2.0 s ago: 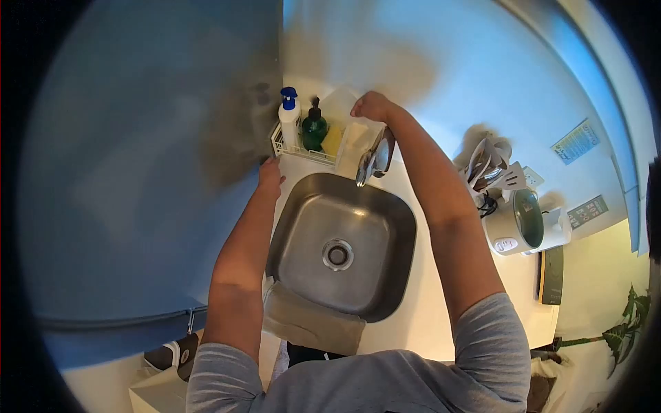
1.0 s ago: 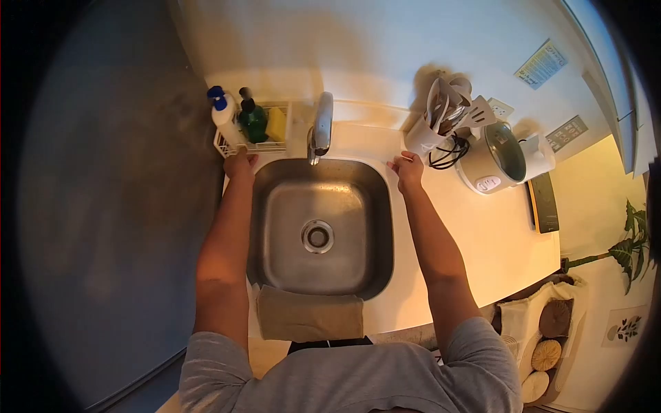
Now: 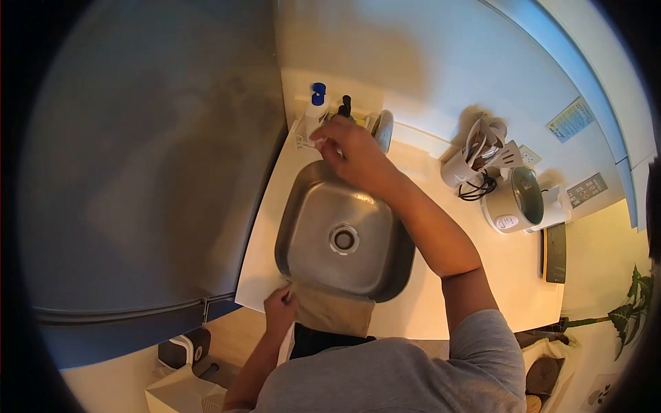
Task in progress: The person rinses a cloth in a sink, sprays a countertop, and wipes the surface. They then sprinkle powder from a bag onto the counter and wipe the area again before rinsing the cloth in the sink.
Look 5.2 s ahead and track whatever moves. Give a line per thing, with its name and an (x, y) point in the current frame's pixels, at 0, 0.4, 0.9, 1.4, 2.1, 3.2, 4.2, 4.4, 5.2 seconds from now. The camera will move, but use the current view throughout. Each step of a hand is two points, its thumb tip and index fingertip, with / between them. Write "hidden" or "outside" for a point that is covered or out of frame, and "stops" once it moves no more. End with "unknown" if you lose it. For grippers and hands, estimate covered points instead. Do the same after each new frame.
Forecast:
beige cloth: (330, 311) (319, 231) (327, 197) (340, 170) (341, 144) (329, 160) (346, 201) (349, 201) (351, 228)
left hand: (297, 297)/(293, 290) (317, 232)/(323, 221) (326, 190)/(329, 189) (334, 130)/(347, 131) (346, 112)/(353, 111) (336, 125)/(340, 134) (358, 171)/(364, 170) (362, 175)/(370, 175) (346, 209)/(354, 213)
right hand: (328, 147)/(315, 138) (347, 220)/(345, 222) (320, 217)/(323, 212) (337, 86)/(342, 90) (326, 103)/(339, 105) (402, 80)/(394, 98) (367, 161)/(363, 162) (365, 153)/(364, 163) (357, 203)/(359, 208)

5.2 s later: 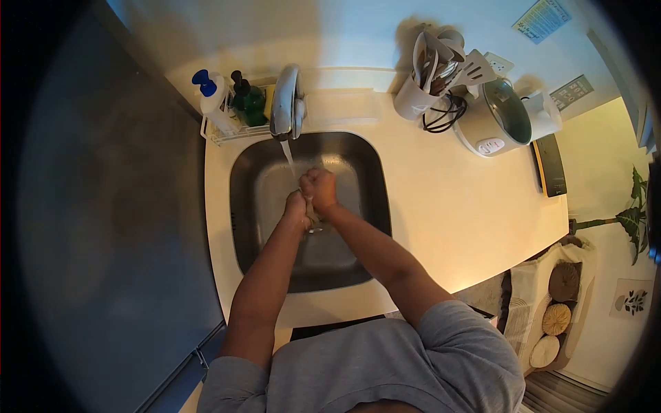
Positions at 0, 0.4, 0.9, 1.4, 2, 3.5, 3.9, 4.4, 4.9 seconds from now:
beige cloth: (311, 204) (304, 210) (315, 209) (325, 209) (302, 211) hidden (312, 225) (322, 207) (310, 224)
left hand: (297, 188)/(309, 187) (279, 181)/(296, 182) (310, 192)/(322, 195) (306, 202)/(308, 193) (302, 191)/(312, 189) (304, 189)/(316, 187) (304, 202)/(294, 180) (300, 191)/(321, 188) (303, 194)/(311, 193)
right hand: (303, 180)/(307, 185) (311, 195)/(315, 203) (299, 197)/(302, 197) (329, 173)/(323, 180) (289, 207)/(291, 206) (300, 192)/(300, 188) (321, 210)/(328, 201) (286, 225)/(293, 220) (293, 195)/(298, 193)

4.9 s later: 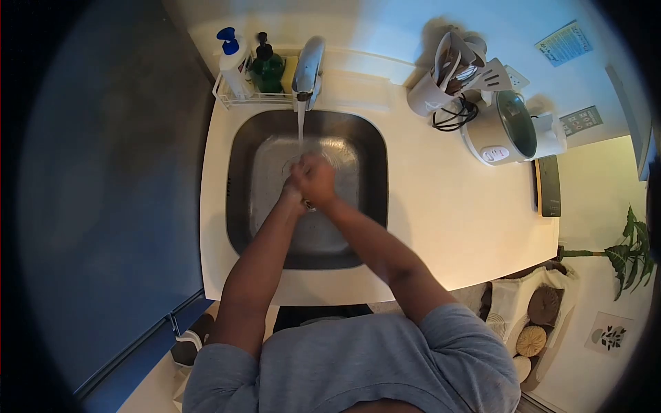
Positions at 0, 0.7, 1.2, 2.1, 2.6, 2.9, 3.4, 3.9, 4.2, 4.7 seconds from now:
beige cloth: (307, 200) (298, 191) (317, 197) (290, 178) (302, 171) (312, 186) (302, 201) (303, 192) (307, 195) (311, 188)
left hand: (304, 169)/(313, 170) (284, 167)/(298, 176) (324, 179)/(333, 179) (266, 156)/(284, 157) (309, 154)/(321, 156) (304, 155)/(308, 150) (314, 186)/(318, 184) (302, 171)/(312, 169) (299, 166)/(310, 166) (295, 170)/(305, 161)
right hand: (295, 166)/(301, 166) (313, 195)/(317, 192) (312, 164)/(316, 165) (312, 174)/(309, 166) (291, 170)/(295, 171) (318, 164)/(313, 161) (271, 211)/(280, 201) (295, 171)/(303, 166) (305, 160)/(320, 157) (294, 178)/(290, 174)

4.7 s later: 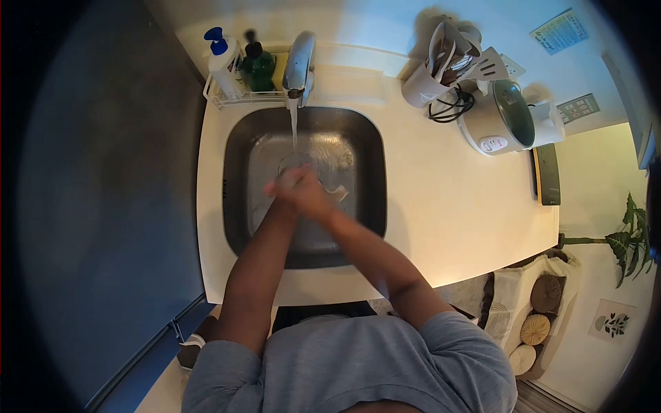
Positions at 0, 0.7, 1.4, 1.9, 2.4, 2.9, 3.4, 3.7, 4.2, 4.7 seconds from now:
beige cloth: (308, 186) (279, 175) (316, 147) (299, 165) (285, 148) (302, 166) (288, 154) (287, 152) (297, 161) (294, 154)
left hand: (291, 168)/(301, 159) (281, 160)/(294, 157) (289, 131)/(303, 126) (301, 143)/(292, 142) (261, 110)/(276, 112) (290, 133)/(308, 138) (259, 125)/(281, 130) (269, 146)/(286, 143) (292, 143)/(299, 140) (289, 141)/(305, 141)
right hand: (290, 177)/(285, 173) (272, 170)/(275, 164) (261, 157)/(274, 155) (290, 141)/(298, 142) (307, 147)/(305, 139) (291, 121)/(301, 127) (302, 157)/(301, 155) (271, 160)/(280, 159) (297, 136)/(300, 136) (284, 138)/(291, 144)

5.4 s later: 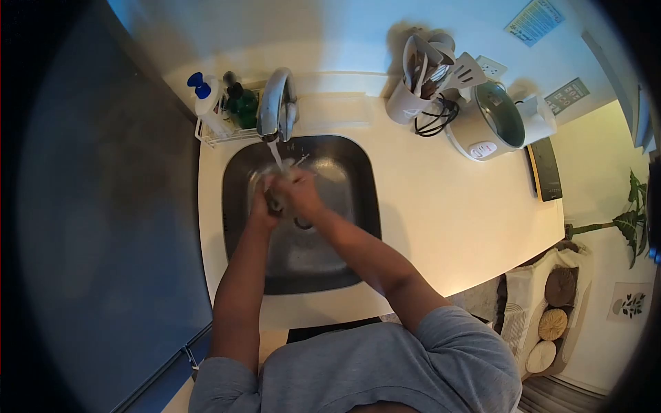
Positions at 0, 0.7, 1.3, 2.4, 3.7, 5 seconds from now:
beige cloth: (279, 197) (294, 189) (291, 194) (297, 191) (288, 183) (285, 192)
left hand: (263, 179)/(276, 177) (284, 173)/(291, 172) (279, 177)/(294, 174) (289, 174)/(301, 174) (289, 172)/(299, 173) (269, 167)/(276, 173)
right hand: (277, 176)/(274, 180) (289, 164)/(296, 166) (265, 195)/(273, 192) (282, 168)/(291, 163) (277, 177)/(284, 174) (302, 168)/(293, 179)

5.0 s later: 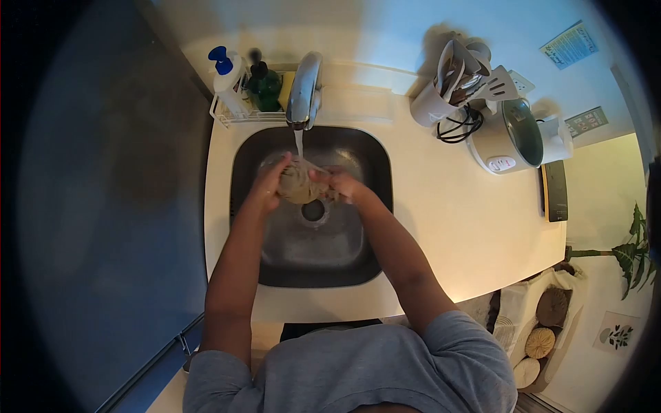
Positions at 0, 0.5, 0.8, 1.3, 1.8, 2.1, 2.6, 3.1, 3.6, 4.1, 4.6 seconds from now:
beige cloth: (299, 182) (305, 190) (304, 189) (303, 188) (314, 187) (297, 182) (273, 176) (286, 216) (287, 200) (306, 180) (303, 178)
left hand: (286, 154)/(293, 162) (306, 160)/(323, 161) (301, 164)/(311, 165) (295, 157)/(304, 161) (293, 196)/(299, 173) (297, 174)/(315, 159) (274, 173)/(262, 159) (283, 179)/(302, 162) (294, 168)/(308, 158) (278, 174)/(297, 171) (285, 175)/(299, 170)
right hand: (321, 160)/(308, 169) (292, 164)/(302, 162) (279, 185)/(285, 183) (306, 156)/(308, 157) (332, 151)/(329, 160) (295, 164)/(297, 169) (279, 212)/(272, 198) (289, 172)/(294, 164) (298, 153)/(314, 140) (338, 153)/(330, 150) (278, 187)/(284, 184)

